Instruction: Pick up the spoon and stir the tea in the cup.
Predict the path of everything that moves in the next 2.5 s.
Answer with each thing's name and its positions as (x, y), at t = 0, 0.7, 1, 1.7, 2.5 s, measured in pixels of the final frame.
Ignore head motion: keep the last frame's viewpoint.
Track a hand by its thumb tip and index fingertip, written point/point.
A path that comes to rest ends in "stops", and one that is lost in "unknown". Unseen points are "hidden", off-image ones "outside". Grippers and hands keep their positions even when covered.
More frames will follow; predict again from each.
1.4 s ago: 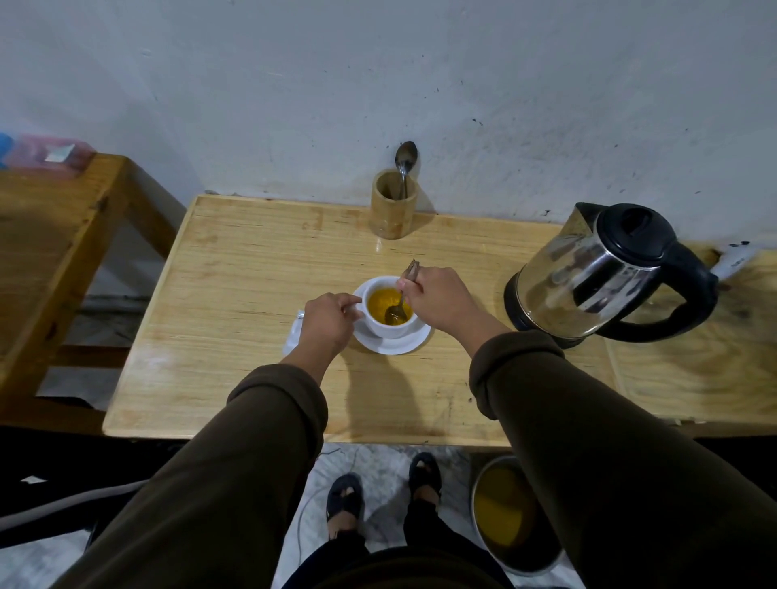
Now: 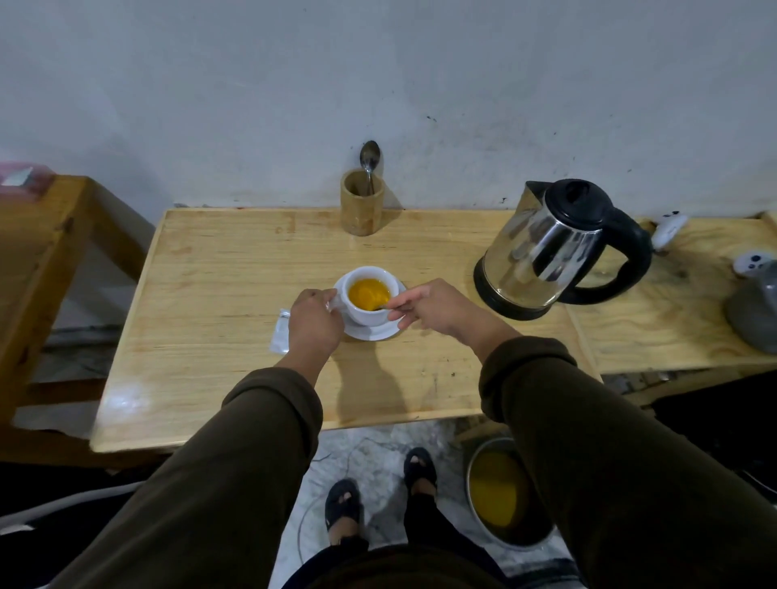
metal teaspoon: (396, 306) (408, 334) (404, 338) (442, 331) (441, 329)
left hand: (332, 307)/(332, 289) (338, 321)/(331, 293) (338, 326)/(331, 294) (369, 336)/(331, 300) (382, 340)/(332, 303)
right hand: (410, 309)/(387, 309) (408, 350)/(418, 337) (401, 361)/(404, 350) (445, 345)/(441, 342) (437, 337)/(444, 343)

